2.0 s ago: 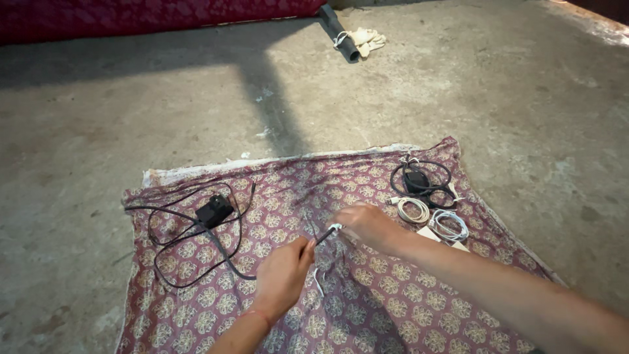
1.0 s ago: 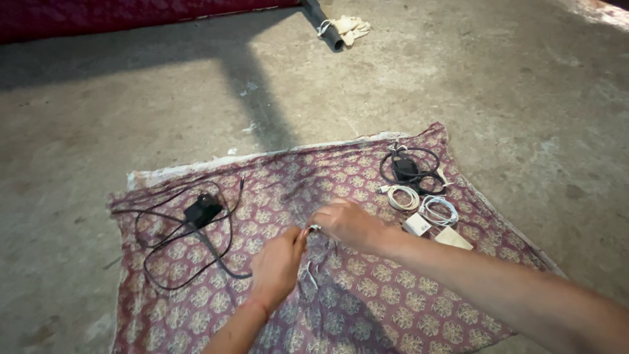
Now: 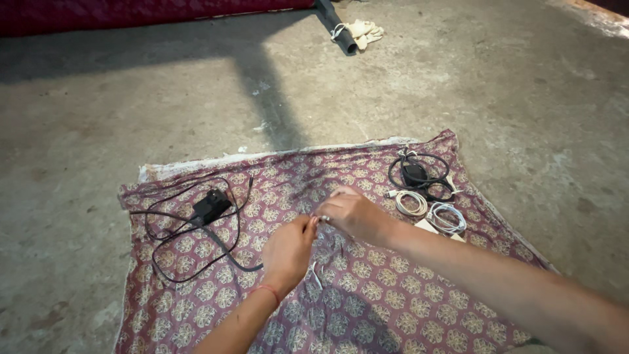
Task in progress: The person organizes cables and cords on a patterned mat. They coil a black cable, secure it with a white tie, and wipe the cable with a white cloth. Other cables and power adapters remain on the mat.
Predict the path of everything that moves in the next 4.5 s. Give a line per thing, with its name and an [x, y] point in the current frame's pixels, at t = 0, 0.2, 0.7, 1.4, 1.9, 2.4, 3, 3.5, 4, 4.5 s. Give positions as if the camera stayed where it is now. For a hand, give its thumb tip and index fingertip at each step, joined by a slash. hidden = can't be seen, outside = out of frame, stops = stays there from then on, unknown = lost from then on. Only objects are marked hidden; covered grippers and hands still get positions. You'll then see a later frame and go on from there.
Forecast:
small white wiping cloth: [324, 218] [326, 211] [308, 207] [316, 213] [323, 211] [327, 207] [342, 210] [340, 215] [317, 218] [318, 214]
right hand: [328, 218]/[320, 214] [330, 215]/[323, 206] [318, 222]/[306, 210] [318, 218]/[317, 211] [324, 216]/[319, 209] [331, 213]/[323, 206] [342, 209]/[342, 211] [346, 216]/[347, 217] [326, 216]/[319, 211] [326, 215]/[317, 212]

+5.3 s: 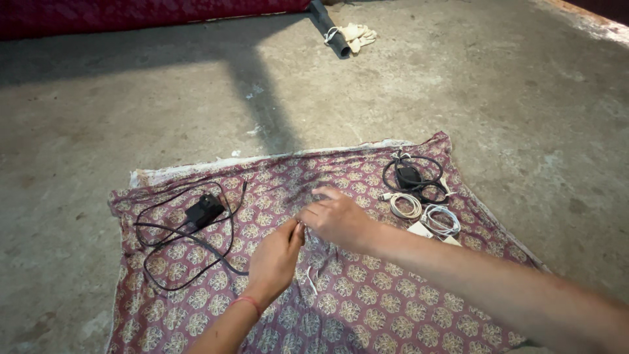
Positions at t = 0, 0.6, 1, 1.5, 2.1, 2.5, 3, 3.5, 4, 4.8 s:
thick black cable: [243, 273] [240, 283] [236, 284] [239, 279] [239, 268] [239, 279] [276, 216] [290, 195] [299, 217] [282, 219]
small white wiping cloth: [319, 213] [324, 209] [322, 218] [305, 216] [338, 205] [315, 213] [333, 210] [345, 228] [325, 221] [323, 198]
left hand: [299, 226]/[298, 236] [299, 224]/[293, 247] [300, 223]/[292, 242] [300, 216]/[299, 228] [291, 209]/[282, 235] [300, 219]/[296, 235] [290, 202]/[281, 228] [283, 199]/[275, 225] [294, 218]/[286, 242] [270, 219]/[276, 245]
right hand: [310, 223]/[303, 216] [323, 218]/[321, 209] [322, 224]/[323, 213] [311, 218]/[307, 214] [339, 208]/[347, 203] [315, 218]/[325, 216] [337, 208]/[345, 215] [345, 224]/[350, 231] [326, 224]/[335, 226] [320, 201]/[329, 200]

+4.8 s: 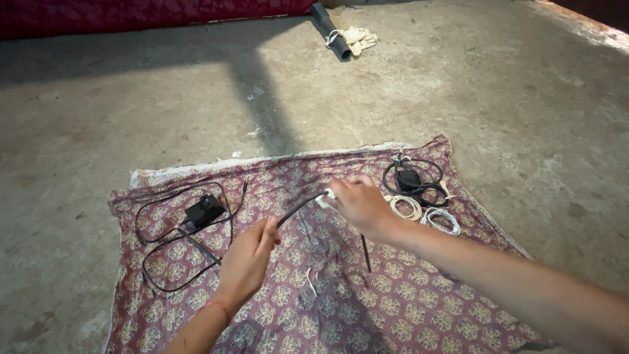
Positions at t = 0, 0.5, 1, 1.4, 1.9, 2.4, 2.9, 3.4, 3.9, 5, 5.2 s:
thick black cable: [284, 219] [293, 227] [293, 222] [291, 232] [281, 227] [284, 219] [288, 223] [295, 215] [291, 217] [278, 177] [283, 179]
small white wiping cloth: [325, 199] [320, 215] [320, 217] [316, 232] [305, 231] [308, 218] [292, 227] [305, 219] [297, 222] [339, 224] [342, 224]
left hand: [272, 219]/[278, 245] [283, 231]/[279, 255] [278, 227]/[272, 247] [276, 237]/[269, 251] [270, 228]/[264, 253] [270, 223]/[266, 243] [287, 225]/[286, 239] [288, 218]/[286, 236] [290, 216]/[288, 230] [240, 183]/[254, 210] [249, 188]/[256, 214]
right hand: [322, 202]/[331, 200] [318, 219]/[328, 217] [318, 219]/[329, 213] [307, 243]/[327, 237] [295, 232]/[312, 240] [310, 215]/[316, 228] [299, 230]/[304, 234] [313, 218]/[321, 219] [304, 217]/[305, 222] [347, 212]/[337, 228] [348, 214]/[338, 231]

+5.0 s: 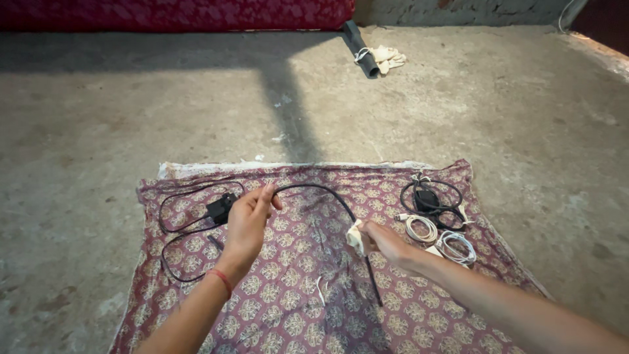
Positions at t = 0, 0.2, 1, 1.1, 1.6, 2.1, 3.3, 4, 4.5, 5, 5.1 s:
thick black cable: [303, 185] [308, 187] [322, 237] [324, 237] [323, 236] [328, 239] [327, 239] [327, 239] [389, 257] [386, 260] [384, 261]
small white wiping cloth: [356, 237] [359, 238] [322, 252] [325, 251] [348, 244] [348, 248] [342, 245] [337, 247] [344, 230] [328, 235] [336, 236]
left hand: [268, 186]/[278, 213] [276, 192]/[279, 217] [324, 236]/[317, 252] [322, 235]/[316, 253] [302, 233]/[298, 250] [311, 234]/[305, 248] [301, 234]/[300, 244] [306, 228]/[305, 238] [300, 228]/[299, 233] [302, 230]/[300, 235] [297, 231]/[294, 234]
right hand: [365, 226]/[353, 240] [366, 228]/[354, 244] [327, 243]/[328, 252] [328, 242]/[333, 253] [350, 235]/[351, 229] [353, 244]/[358, 247] [346, 239]/[354, 241] [337, 240]/[348, 247] [348, 222]/[357, 225] [331, 229]/[340, 233] [339, 229]/[346, 232]

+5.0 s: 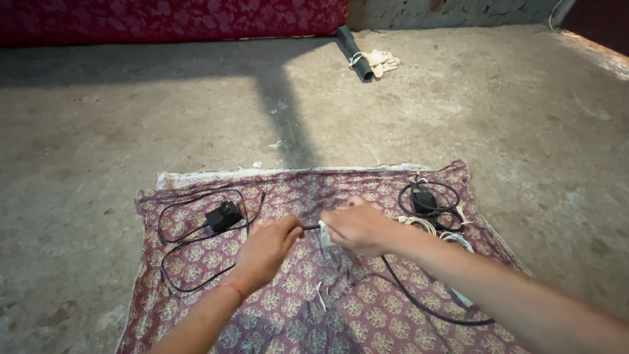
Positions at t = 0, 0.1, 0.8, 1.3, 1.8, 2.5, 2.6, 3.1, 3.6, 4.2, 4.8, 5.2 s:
thick black cable: [383, 259] [382, 259] [387, 261] [391, 267] [395, 272] [381, 253] [387, 252] [388, 254] [403, 279] [403, 281] [402, 268] [400, 274]
small white wiping cloth: [325, 235] [334, 236] [334, 245] [309, 244] [311, 244] [323, 238] [330, 234] [330, 236] [301, 249] [311, 256] [323, 258] [315, 262]
left hand: [300, 231]/[297, 236] [294, 232]/[292, 236] [294, 241]/[292, 239] [291, 241]/[290, 237] [283, 248]/[285, 245] [273, 247]/[275, 249] [270, 250]/[274, 250] [278, 250]/[278, 238] [295, 252]/[297, 250] [283, 259]/[276, 258] [262, 255]/[257, 261] [287, 255]/[294, 255]
right hand: [328, 229]/[337, 233] [336, 229]/[344, 231] [331, 234]/[345, 244] [306, 233]/[320, 243] [310, 237]/[322, 245] [323, 229]/[334, 232] [328, 226]/[338, 230] [331, 227]/[341, 230] [305, 251]/[315, 248] [315, 252]/[324, 255] [312, 250]/[326, 255] [302, 250]/[316, 262]

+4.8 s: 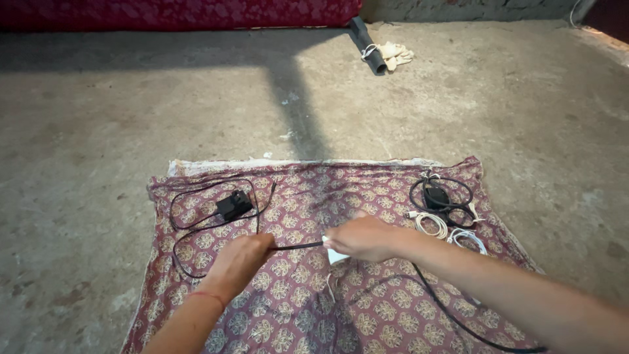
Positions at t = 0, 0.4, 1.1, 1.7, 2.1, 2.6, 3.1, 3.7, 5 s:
thick black cable: [415, 266] [413, 273] [385, 266] [388, 255] [384, 258] [367, 241] [322, 240] [322, 236] [327, 251]
small white wiping cloth: [334, 253] [326, 257] [329, 253] [336, 244] [334, 250] [341, 252] [348, 247] [356, 236] [349, 261]
left hand: [272, 247]/[266, 253] [298, 248]/[304, 249] [295, 245]/[295, 238] [290, 245]/[295, 239] [302, 248]/[305, 246] [319, 250]/[309, 251] [300, 251]/[296, 249] [298, 252]/[295, 248] [321, 259]/[314, 256]
right hand: [323, 244]/[337, 250] [314, 244]/[327, 257] [321, 242]/[336, 254] [326, 234]/[344, 244] [324, 241]/[332, 253] [332, 241]/[337, 250] [338, 233]/[342, 244] [348, 225]/[343, 225] [338, 256]/[354, 259]

